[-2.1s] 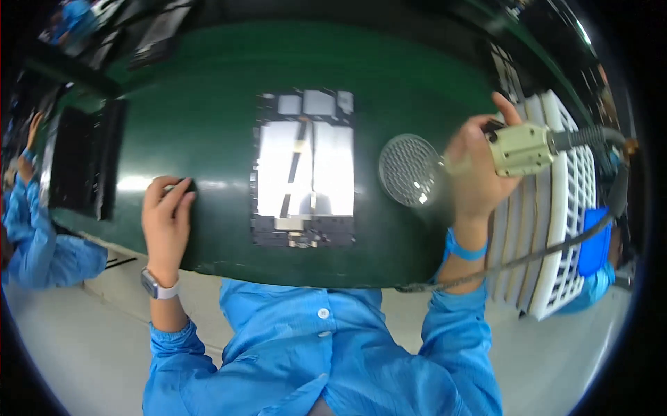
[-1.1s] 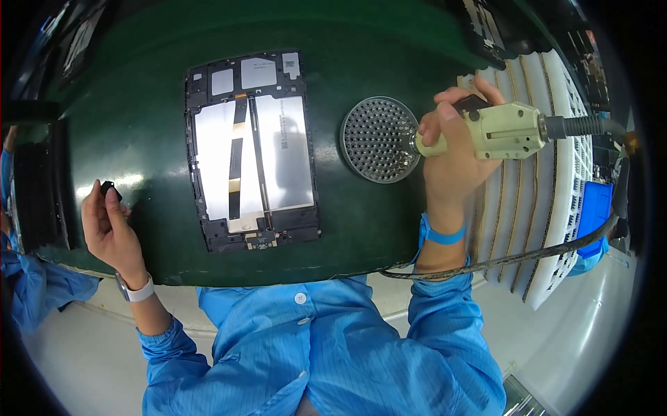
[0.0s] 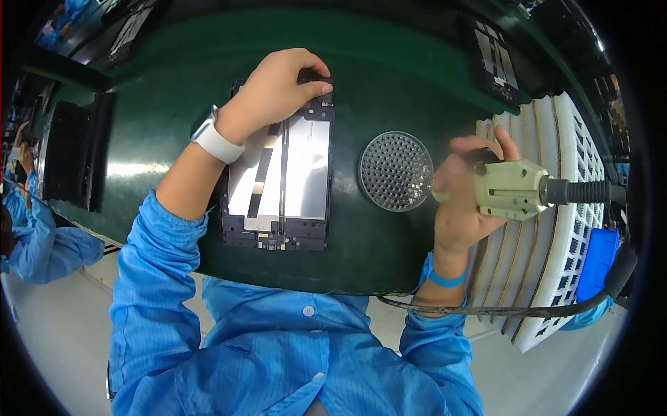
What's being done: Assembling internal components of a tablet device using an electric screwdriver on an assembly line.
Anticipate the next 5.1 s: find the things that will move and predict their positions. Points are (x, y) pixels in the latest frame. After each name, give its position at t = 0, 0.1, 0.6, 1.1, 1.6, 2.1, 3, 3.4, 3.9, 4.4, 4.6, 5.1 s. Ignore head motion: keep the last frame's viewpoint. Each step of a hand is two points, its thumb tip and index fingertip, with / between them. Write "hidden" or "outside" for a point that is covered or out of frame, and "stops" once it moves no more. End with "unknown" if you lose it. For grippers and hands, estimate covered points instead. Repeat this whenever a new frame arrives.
pale green electric screwdriver: (505, 189) (506, 188) (484, 119) (415, 112) (448, 118) (505, 134) (488, 134) (474, 141) (475, 144) (474, 147) (480, 152) (407, 153)
open tablet chassis: (279, 168) (279, 168) (281, 232) (283, 234) (284, 236) (280, 231) (270, 233) (272, 233) (272, 232) (272, 233) (270, 232) (283, 232)
small black speaker module: (319, 81) (321, 83) (326, 163) (329, 168) (328, 168) (324, 166) hidden hidden hidden hidden hidden (331, 164)
left hand: (328, 80)/(325, 68) (325, 84)/(321, 77) (323, 145)/(318, 139) (324, 148)/(320, 145) (323, 147)/(318, 143) (318, 146)/(313, 143) (353, 176)/(358, 150) (349, 173)/(351, 164) (350, 175)/(351, 164) (351, 175)/(353, 166) (347, 170)/(354, 153) (328, 143)/(329, 130)
right hand: (453, 161)/(498, 126) (453, 160)/(498, 125) (412, 83)/(447, 49) (348, 90)/(384, 58) (377, 89)/(417, 55) (465, 106)/(493, 90) (452, 101)/(490, 54) (432, 106)/(480, 53) (433, 113)/(483, 56) (431, 116)/(483, 56) (437, 118)/(488, 58) (344, 128)/(397, 72)

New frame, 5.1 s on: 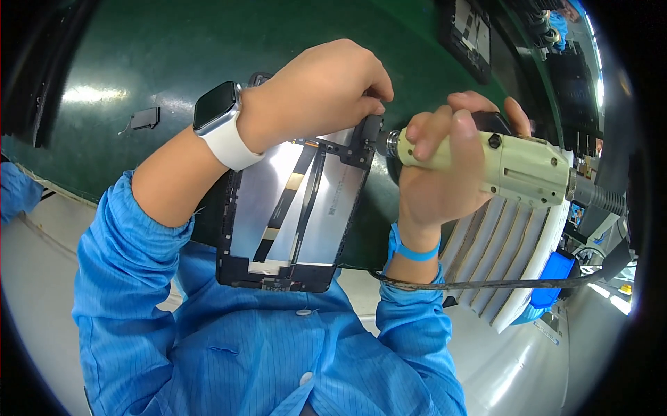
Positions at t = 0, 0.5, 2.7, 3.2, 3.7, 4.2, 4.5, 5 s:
pale green electric screwdriver: (505, 164) (493, 160) (511, 195) (520, 222) (519, 219) (517, 217) (514, 211) (513, 214)
open tablet chassis: (297, 192) (311, 201) hidden outside stops
open tablet chassis: hidden hidden hidden (406, 17) outside (315, 86) stops
small black speaker module: (145, 119) (145, 119) (145, 119) hidden hidden hidden (150, 110) (384, 36)
left hand: (375, 106)/(381, 93) (355, 115)/(371, 93) outside (380, 6)/outside outside (168, 125)/(161, 99) (154, 121)/(149, 107) (398, 30)/(392, 22)
right hand: (465, 118)/(510, 93) (417, 108)/(480, 76) (490, 160)/(517, 152) (505, 183)/(539, 183) (504, 184)/(536, 179) (501, 184)/(535, 177) (500, 179)/(530, 172) (496, 180)/(529, 173)

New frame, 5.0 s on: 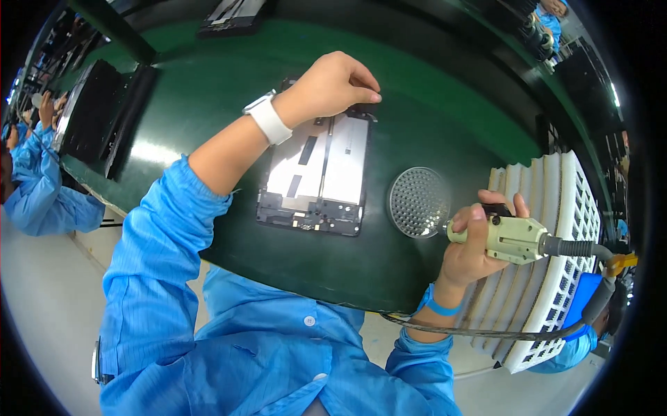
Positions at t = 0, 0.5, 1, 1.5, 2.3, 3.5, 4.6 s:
pale green electric screwdriver: (507, 238) (510, 245) (509, 201) (455, 145) (453, 147) (514, 215) (524, 235)
open tablet chassis: (318, 159) (318, 159) (301, 240) stops
small black speaker module: (367, 106) (364, 92) (353, 181) stops
left hand: (376, 97)/(373, 91) (374, 93)/(364, 86) (356, 161)/(353, 158) (354, 167)/(353, 165) (355, 164)/(356, 164) (353, 163)/(352, 161) (354, 161)/(352, 158)
right hand: (478, 208)/(519, 192) (476, 212)/(523, 196) (470, 165)/(514, 133) (401, 120)/(438, 90) (395, 123)/(440, 89) (486, 180)/(530, 164) (500, 196)/(548, 176)

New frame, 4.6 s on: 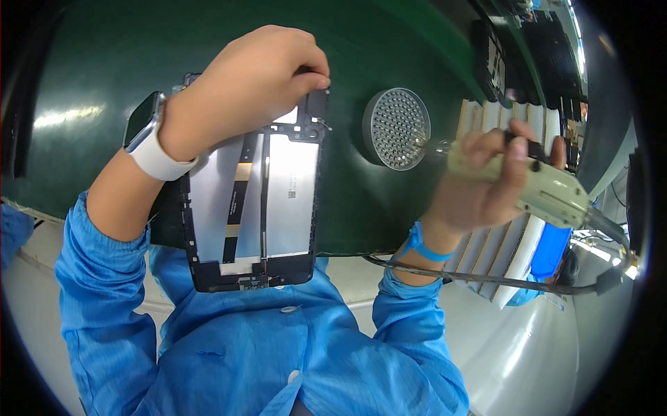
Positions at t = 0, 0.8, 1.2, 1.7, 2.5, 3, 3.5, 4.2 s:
pale green electric screwdriver: (532, 185) (465, 87) (445, 107) (514, 117) (497, 135) (469, 99) (456, 97) (453, 91)
left hand: (318, 75)/(313, 72) (316, 81)/(314, 77) (318, 88)/(312, 86) (286, 142)/(312, 107) (287, 152)/(308, 118) (287, 147)/(300, 108) (283, 146)/(299, 109) (288, 149)/(300, 109)
right hand: (517, 142)/(554, 132) (388, 42)/(455, 7) (346, 68)/(427, 19) (478, 75)/(492, 39) (553, 216)/(469, 38) (547, 173)/outside (530, 182)/(396, 13) (541, 169)/(398, 1)

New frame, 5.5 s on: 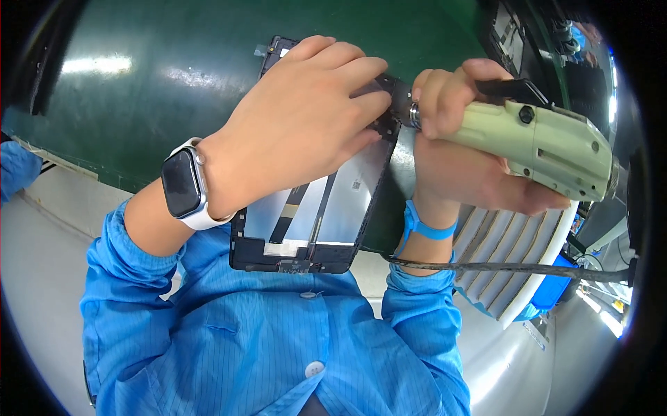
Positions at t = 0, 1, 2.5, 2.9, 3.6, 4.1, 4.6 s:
pale green electric screwdriver: (526, 140) (532, 220) (525, 202) (523, 231) (516, 212) (527, 222) (524, 218)
open tablet chassis: (316, 168) (282, 158) outside outside stops
open tablet chassis: hidden (516, 75) (516, 75) outside outside (367, 57) (367, 57)
left hand: (359, 134)/(381, 102) (352, 151)/(381, 122) outside (448, 8)/outside outside (194, 48)/outside (91, 35)/(79, 18)
right hand: (562, 222)/(486, 55) (538, 265)/(526, 162) (529, 253)/(515, 149) (521, 271)/(523, 176) (521, 250)/(513, 164) (532, 255)/(524, 168) (529, 250)/(521, 167)

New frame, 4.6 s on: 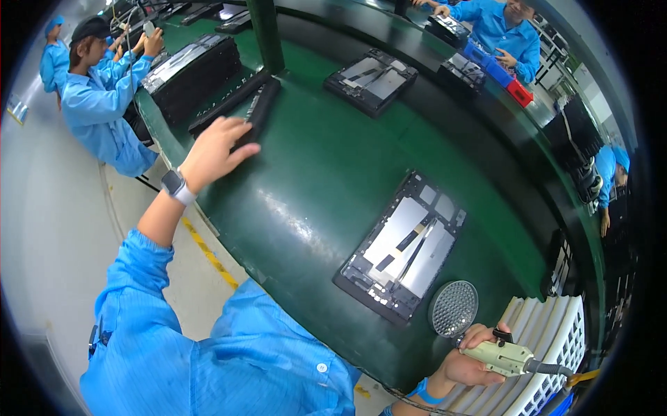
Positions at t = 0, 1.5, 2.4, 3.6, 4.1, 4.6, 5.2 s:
open tablet chassis: (404, 246) (404, 246) (404, 246) (404, 246) (404, 246) (404, 246) (378, 282)
row of black speaker modules: (256, 112) (308, 167) (308, 157) stops
small black speaker module: hidden (355, 205) (363, 190) (457, 203) (462, 215) (456, 223) (435, 250)
left hand: (255, 149)/(249, 126) (332, 215)/(358, 179) (358, 195)/(365, 185) (463, 209)/(457, 199) (471, 215)/(466, 211) (465, 218)/(458, 211) (445, 240)/(438, 233)
right hand: (502, 380)/(503, 319) (496, 394)/(501, 322) (491, 398)/(494, 321) (489, 400)/(492, 323) (500, 379)/(500, 311) (499, 389)/(502, 317) (499, 388)/(506, 315)

